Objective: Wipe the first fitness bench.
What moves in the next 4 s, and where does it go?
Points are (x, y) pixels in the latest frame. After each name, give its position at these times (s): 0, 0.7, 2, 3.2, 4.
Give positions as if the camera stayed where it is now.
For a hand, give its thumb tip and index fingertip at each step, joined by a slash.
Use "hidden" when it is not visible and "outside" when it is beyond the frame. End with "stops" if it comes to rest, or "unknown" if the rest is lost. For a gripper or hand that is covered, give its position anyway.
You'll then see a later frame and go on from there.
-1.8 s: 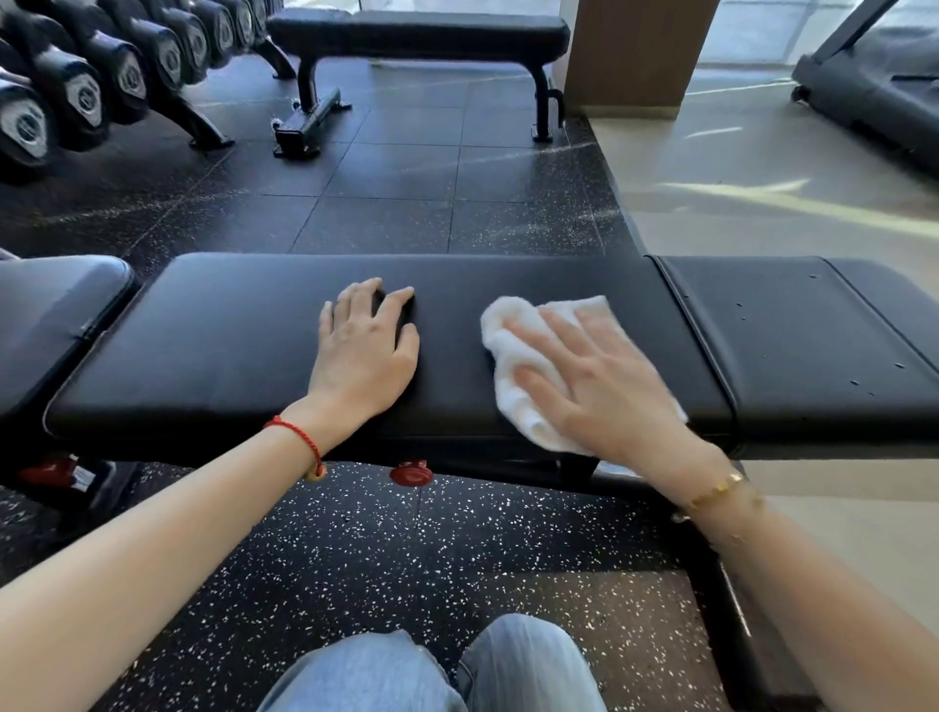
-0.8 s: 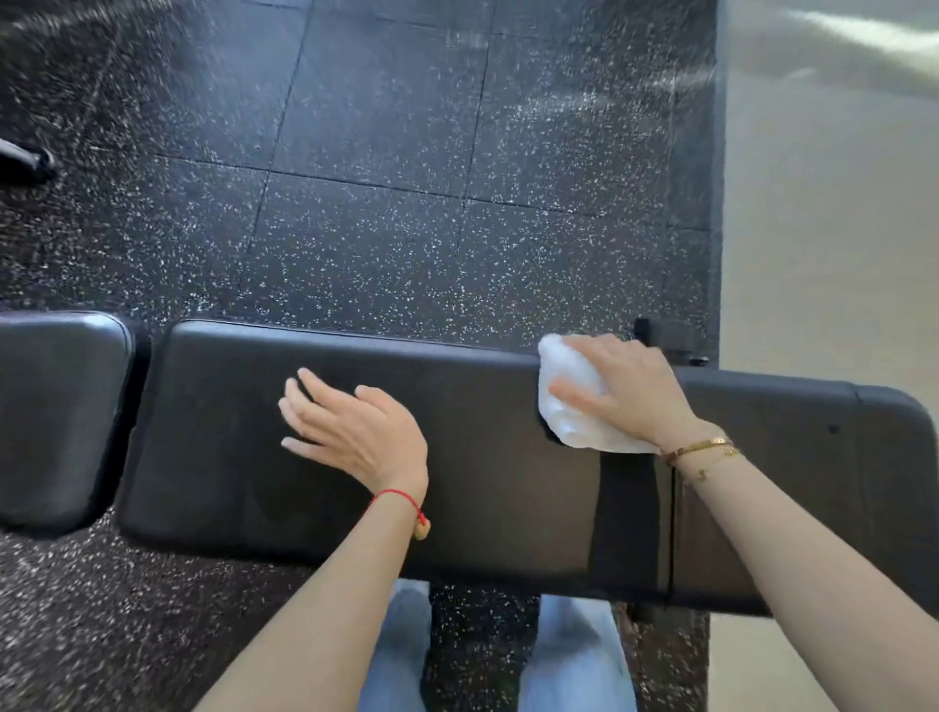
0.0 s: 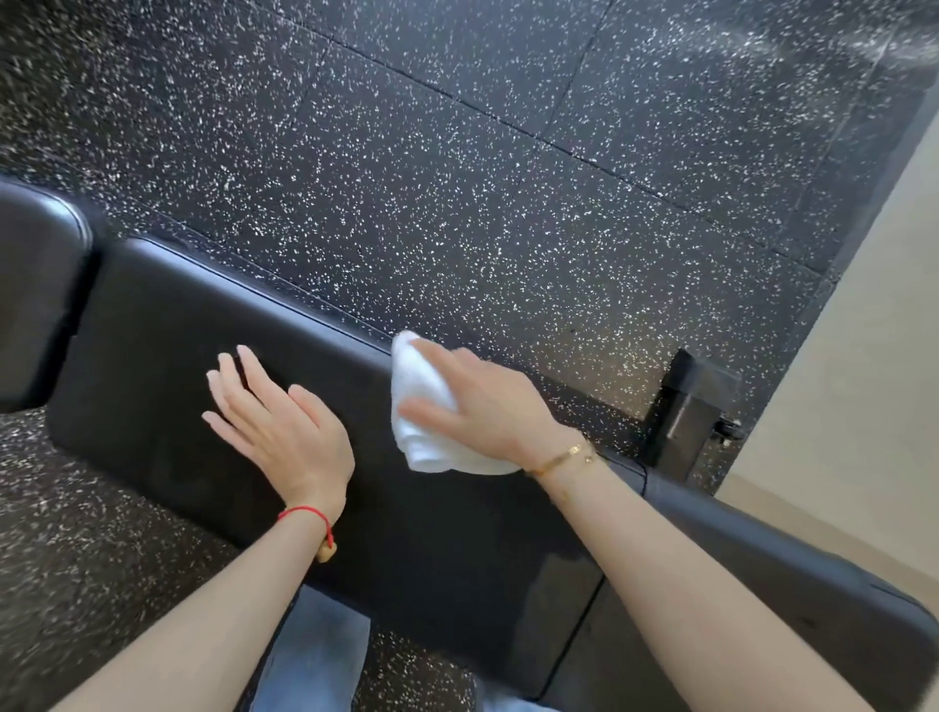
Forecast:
white cleaning cloth: (440, 408) (337, 360) (244, 312) (547, 461) (568, 497)
left hand: (287, 399)/(238, 357) (217, 369)/(213, 310) (150, 339)/(150, 274) (346, 372)/(355, 316) (393, 421)/(403, 359)
right hand: (407, 398)/(413, 345) (302, 352)/(325, 304) (214, 303)/(218, 246) (519, 432)/(532, 399) (524, 507)/(543, 435)

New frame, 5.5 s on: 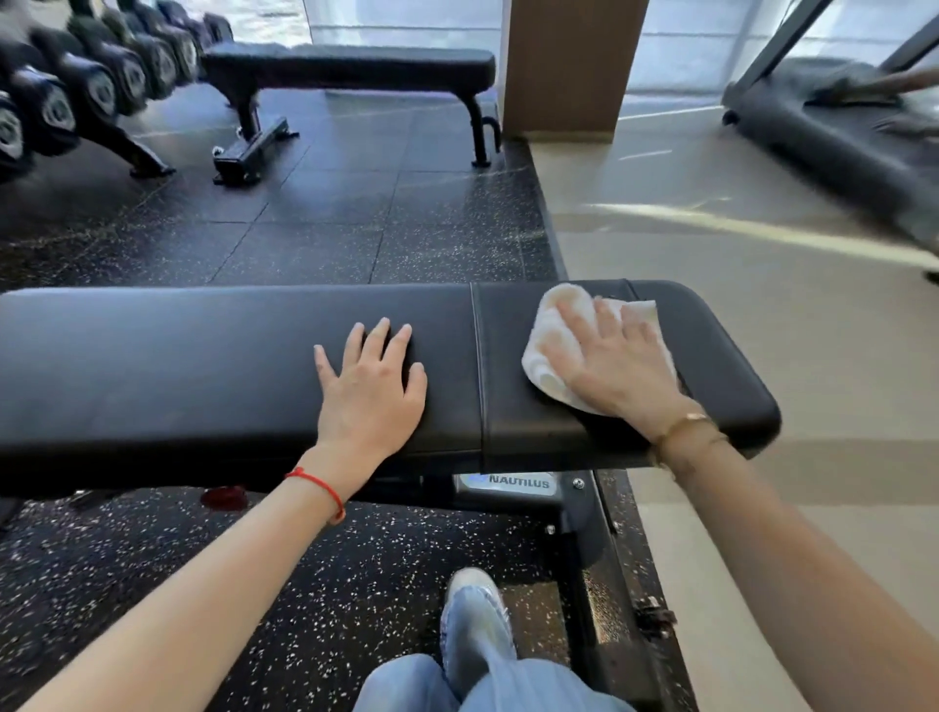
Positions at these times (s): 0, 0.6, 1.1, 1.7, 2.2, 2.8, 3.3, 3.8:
white cleaning cloth: (590, 345) (598, 336) (576, 423) (547, 425) (606, 420) (621, 388) (683, 362) (699, 361)
left hand: (413, 362)/(403, 322) (417, 363)/(406, 326) (413, 362)/(405, 324) (415, 361)/(404, 324) (414, 363)/(404, 327) (409, 360)/(407, 332) (546, 358)/(534, 327) (540, 361)/(532, 330)
right hand: (556, 350)/(570, 298) (563, 334)/(575, 295) (532, 465)/(533, 389) (494, 456)/(513, 387) (558, 431)/(576, 378) (588, 392)/(586, 340) (677, 353)/(689, 315) (697, 338)/(715, 304)

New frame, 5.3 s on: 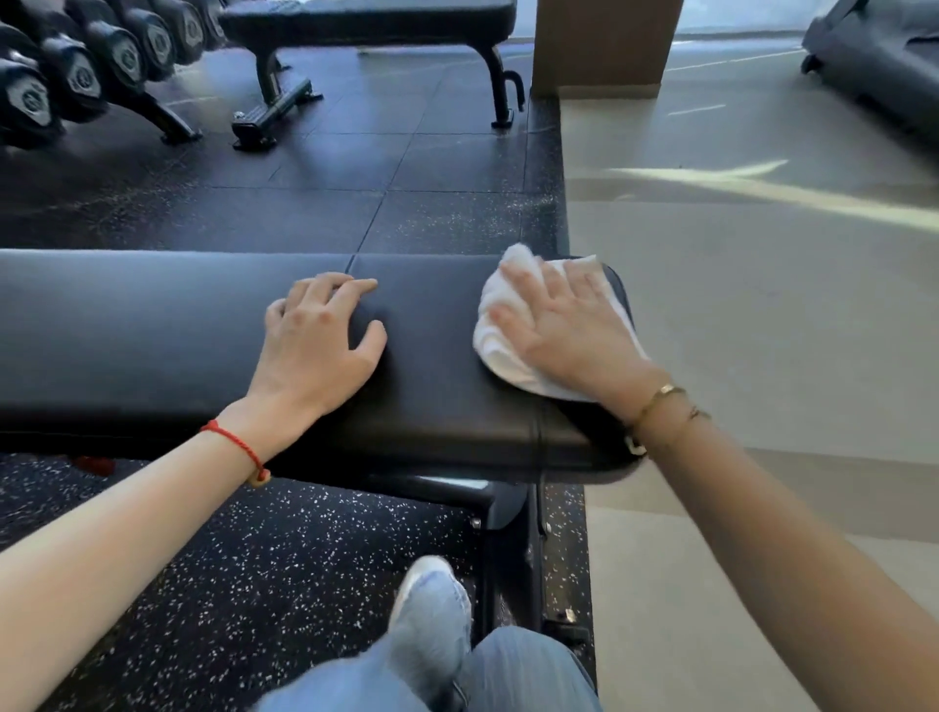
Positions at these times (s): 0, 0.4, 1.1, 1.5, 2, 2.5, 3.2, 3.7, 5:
white cleaning cloth: (546, 323) (426, 279) (413, 263) (351, 280) (493, 277) (558, 284) (502, 290) (493, 324) (601, 332)
left hand: (375, 323)/(370, 285) (310, 284)/(284, 263) (307, 301)/(282, 277) (305, 303)/(280, 280) (308, 292)/(285, 267) (404, 292)/(394, 264) (340, 323)/(345, 289) (343, 324)/(346, 287) (455, 356)/(446, 315)
right hand: (502, 310)/(506, 269) (383, 258)/(396, 251) (387, 246)/(384, 246) (317, 254)/(327, 262) (456, 259)/(459, 262) (532, 247)/(541, 273) (451, 303)/(454, 256) (433, 339)/(434, 284) (595, 311)/(628, 271)

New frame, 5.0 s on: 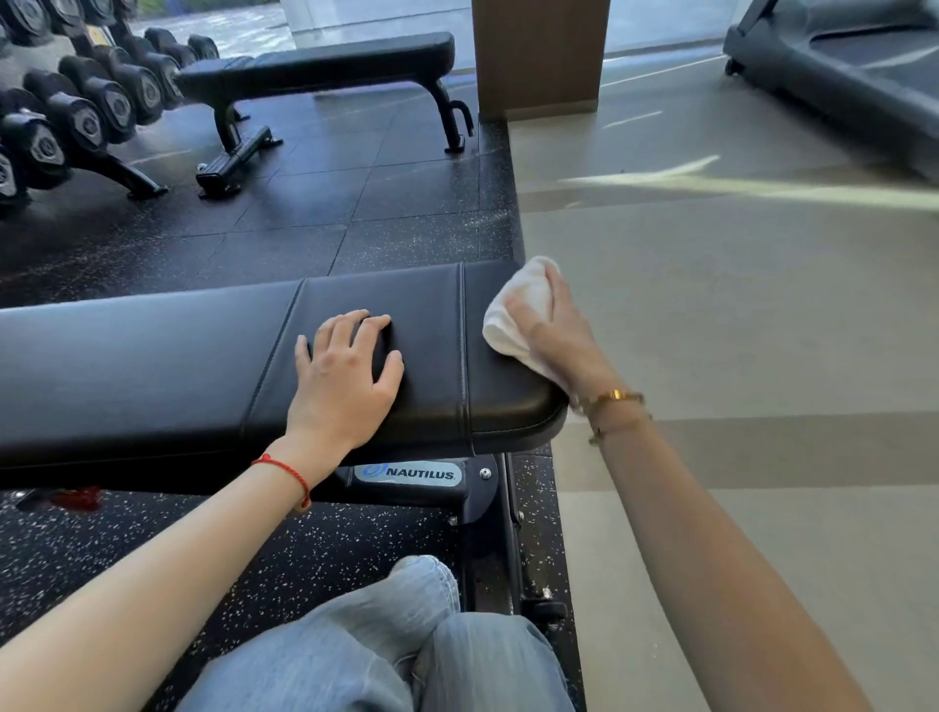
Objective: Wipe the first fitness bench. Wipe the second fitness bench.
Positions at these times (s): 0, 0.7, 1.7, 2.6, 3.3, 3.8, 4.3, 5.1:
white cleaning cloth: (522, 319) (519, 368) (371, 403) outside hidden outside outside outside
left hand: (393, 353)/(383, 319) (387, 355)/(384, 318) (273, 383)/(283, 352) outside unknown
right hand: (511, 299)/(539, 263) (495, 370)/(494, 314) (334, 469)/(303, 375) outside unknown

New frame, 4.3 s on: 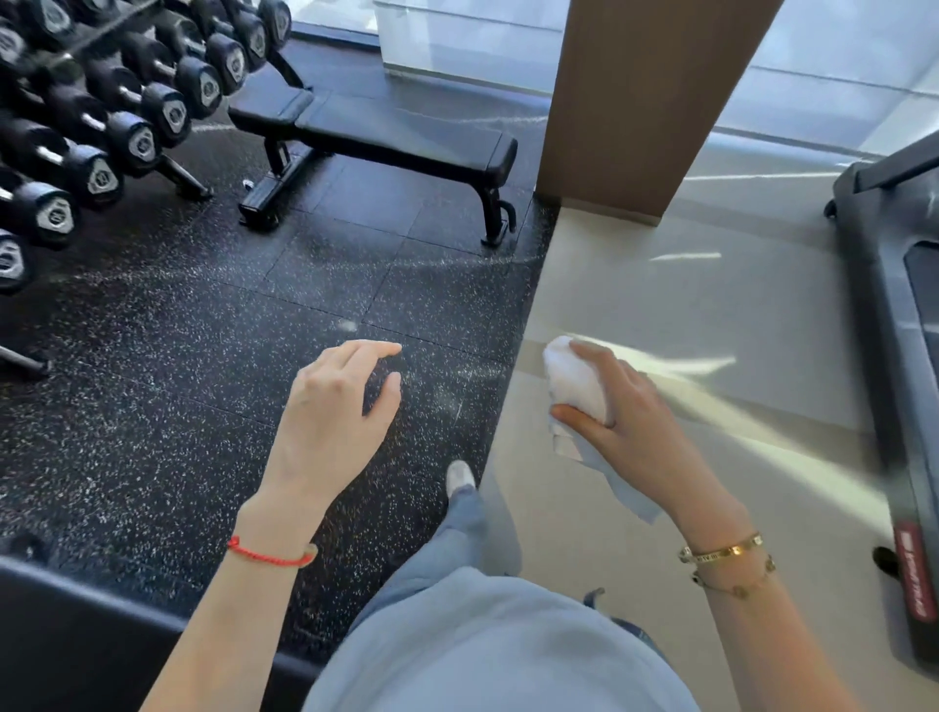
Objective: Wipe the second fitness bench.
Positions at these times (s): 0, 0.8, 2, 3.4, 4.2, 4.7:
white cleaning cloth: (584, 407) (477, 83) outside (468, 134) (451, 145) (456, 147)
left hand: (393, 379)/(395, 353) (358, 70)/(362, 62) outside (422, 131)/(424, 126) stops
right hand: (555, 404)/(572, 345) (461, 83)/(474, 54) outside (454, 127)/(463, 121) (440, 141)/(442, 134) (444, 144)/(446, 137)

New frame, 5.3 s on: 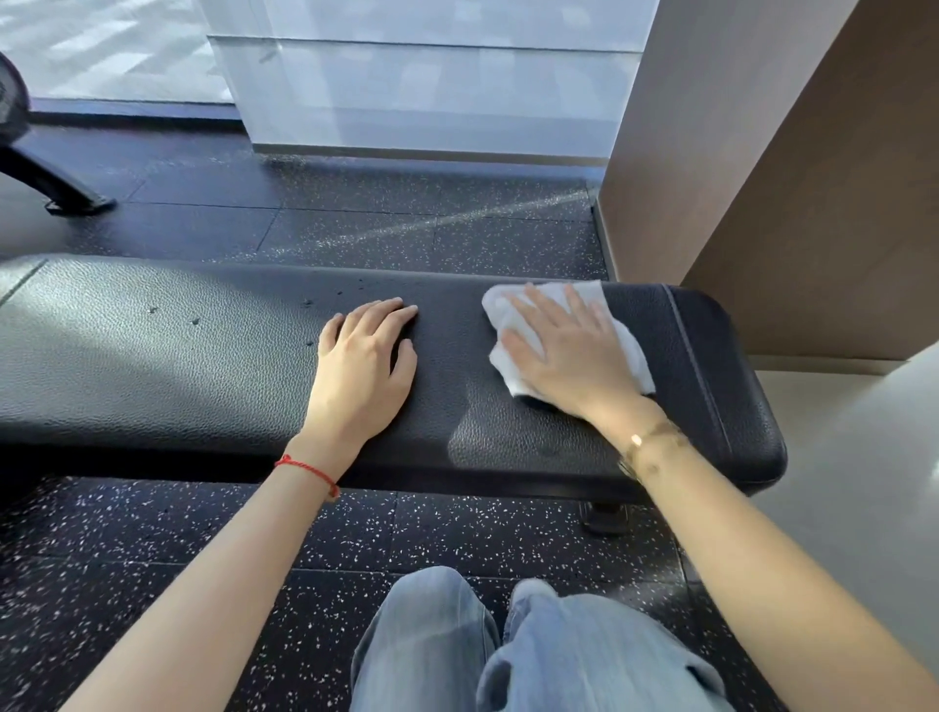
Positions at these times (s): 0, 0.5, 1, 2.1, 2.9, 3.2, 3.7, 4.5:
white cleaning cloth: (560, 341) (571, 313) (620, 356) (677, 337) (718, 374) (695, 330) (702, 339) (732, 403)
left hand: (404, 341)/(409, 309) (406, 339)/(411, 308) (410, 343)/(410, 309) (524, 362)/(525, 330) (593, 369)/(565, 329) stops
right hand: (504, 331)/(508, 292) (520, 295)/(524, 270) (563, 346)/(567, 304) (623, 322)/(630, 288) (709, 362)/(733, 315) (695, 312)/(711, 283) (703, 322)/(719, 292) (737, 389)/(751, 343)

